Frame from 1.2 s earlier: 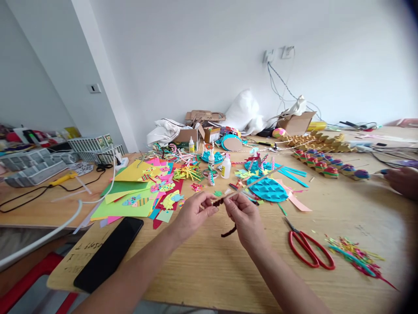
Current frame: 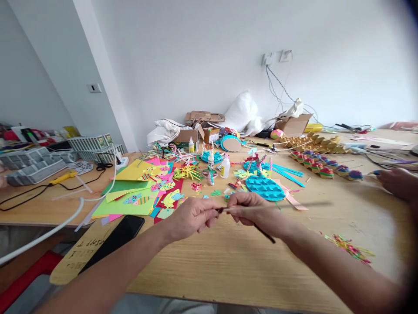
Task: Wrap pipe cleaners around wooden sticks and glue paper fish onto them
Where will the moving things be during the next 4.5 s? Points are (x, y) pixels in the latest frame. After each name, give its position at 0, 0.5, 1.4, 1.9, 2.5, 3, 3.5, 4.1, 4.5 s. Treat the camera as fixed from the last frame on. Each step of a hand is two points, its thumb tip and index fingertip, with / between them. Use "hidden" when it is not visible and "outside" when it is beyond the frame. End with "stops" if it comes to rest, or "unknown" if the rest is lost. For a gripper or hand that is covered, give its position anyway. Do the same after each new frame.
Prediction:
dark brown pipe cleaner: (221, 210) (215, 201) (213, 198) (220, 217) (217, 199) (218, 196) (219, 207) (213, 197) (214, 209)
long wooden stick: (271, 207) (235, 196) (234, 191) (274, 222) (236, 189) (235, 187) (233, 197) (231, 186) (231, 198)
left hand: (216, 212)/(217, 223) (209, 201)/(212, 205) (208, 200)/(210, 205) (212, 217)/(211, 229) (212, 203)/(215, 209) (216, 198)/(216, 207) (210, 207)/(213, 212) (210, 199)/(208, 209) (208, 210)/(210, 213)
right hand: (228, 208)/(233, 215) (218, 208)/(217, 212) (218, 202)/(217, 209) (227, 214)/(232, 221) (222, 195)/(223, 204) (221, 196)/(222, 205) (227, 206)/(224, 212) (215, 200)/(220, 213) (226, 209)/(224, 215)

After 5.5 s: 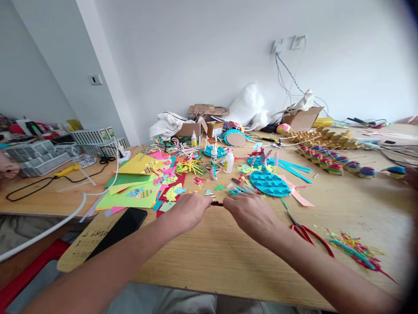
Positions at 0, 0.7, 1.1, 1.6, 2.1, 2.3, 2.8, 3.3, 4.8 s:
dark brown pipe cleaner: (217, 203) (214, 192) (214, 204) (219, 200) (216, 195) (214, 206) (223, 202) (218, 190) (222, 192)
long wooden stick: (234, 192) (234, 180) (232, 194) (247, 188) (232, 189) (233, 195) (258, 195) (237, 181) (237, 183)
left hand: (207, 204)/(210, 206) (211, 196)/(212, 204) (205, 206)/(207, 208) (214, 203)/(214, 214) (208, 198)/(209, 202) (206, 206)/(206, 209) (215, 204)/(214, 214) (211, 194)/(211, 201) (218, 197)/(221, 204)
right hand: (233, 206)/(229, 212) (220, 195)/(221, 206) (228, 208)/(224, 212) (228, 197)/(228, 204) (224, 196)/(223, 200) (223, 207)/(223, 210) (235, 195)/(235, 203) (224, 185)/(225, 189) (236, 194)/(233, 195)

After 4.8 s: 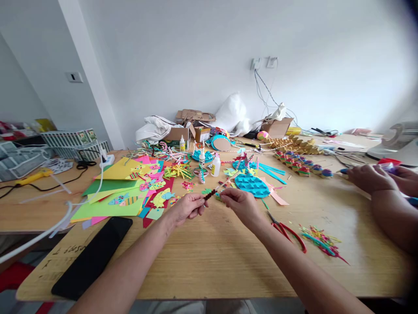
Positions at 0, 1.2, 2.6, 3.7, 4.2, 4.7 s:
dark brown pipe cleaner: (210, 195) (212, 206) hidden (207, 194) (202, 192) (204, 196)
long wooden stick: (223, 186) (234, 203) (232, 209) (225, 229) stops
left hand: (207, 200)/(209, 207) (206, 209)/(204, 217) (202, 208)/(201, 213) (201, 194)/(198, 193) (203, 197)/(206, 195) (203, 201)/(206, 201)
right hand: (223, 196)/(220, 198) (224, 204)/(224, 208) (256, 210)/(257, 217) (217, 196)/(217, 196) (204, 191)/(206, 194) (206, 191)/(207, 193)

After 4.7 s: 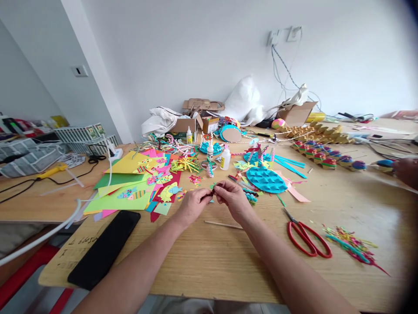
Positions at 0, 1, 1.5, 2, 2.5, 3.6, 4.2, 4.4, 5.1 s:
dark brown pipe cleaner: (212, 193) (204, 193) (204, 188) (237, 184) (243, 188) (246, 189) stops
long wooden stick: (234, 226) (234, 226) (234, 226) (234, 226) (234, 226) (299, 200) (300, 204) (308, 212) (298, 201)
left hand: (211, 197)/(215, 197) (203, 183)/(204, 183) (196, 179)/(199, 178) (209, 191)/(210, 190) (210, 198)/(214, 198) (206, 194)/(209, 192) (207, 197)/(212, 197) (207, 197)/(214, 197) (175, 175)/(176, 170)
right hand: (215, 187)/(216, 189) (205, 199)/(206, 201) (212, 195)/(212, 197) (251, 189)/(247, 191) (256, 191)/(252, 193) (308, 211)/(303, 211) (296, 214)/(294, 217) (290, 217)/(290, 222) (238, 214)/(235, 217)

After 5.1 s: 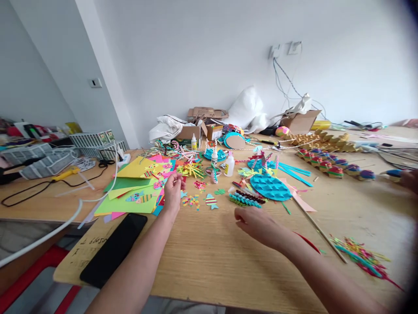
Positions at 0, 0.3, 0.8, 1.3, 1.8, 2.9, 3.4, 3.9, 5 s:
light blue striped paper fish: (211, 201) (211, 201) (210, 197) (208, 194) (207, 198) (211, 203) (211, 196) (201, 192) (217, 220)
left hand: (181, 180)/(182, 176) (192, 187)/(196, 185) (205, 199)/(214, 200) (206, 196)/(203, 182) (207, 197)/(205, 192) (200, 189)/(202, 187) (207, 196)/(210, 196) (199, 193)/(203, 191) (214, 218)/(220, 218)
right hand: (242, 220)/(240, 223) (220, 210)/(216, 207) (217, 208)/(213, 209) (215, 197)/(213, 199) (211, 204)/(214, 211) (213, 197)/(214, 200) (217, 195)/(217, 197) (221, 199)/(218, 200) (228, 168)/(230, 164)

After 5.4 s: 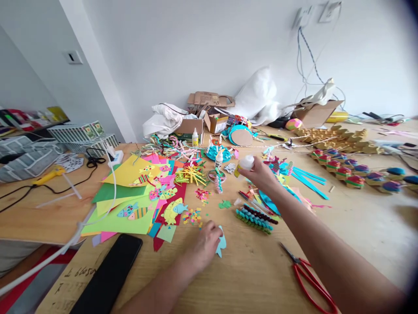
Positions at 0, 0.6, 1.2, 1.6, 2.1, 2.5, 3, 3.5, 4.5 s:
light blue striped paper fish: (221, 242) (228, 266) (224, 254) (222, 248) (220, 242) stops
clear glue bottle with yellow label: (244, 165) (269, 270) (256, 264) (269, 242) (251, 218) (244, 225) (244, 227) (239, 227) (237, 228)
left hand: (216, 239)/(225, 242) (247, 242)/(250, 237) (236, 233)/(237, 231) (240, 230)/(242, 230) (208, 249)/(220, 250) (215, 252)/(224, 249) (216, 253)/(224, 250) stops
right hand: (239, 171)/(244, 167) (264, 242)/(242, 239) (249, 261)/(245, 240) (254, 244)/(262, 222) (240, 226)/(240, 218) (233, 235)/(234, 226) (233, 237)/(234, 227) (230, 238)/(232, 223) (228, 238)/(231, 226)

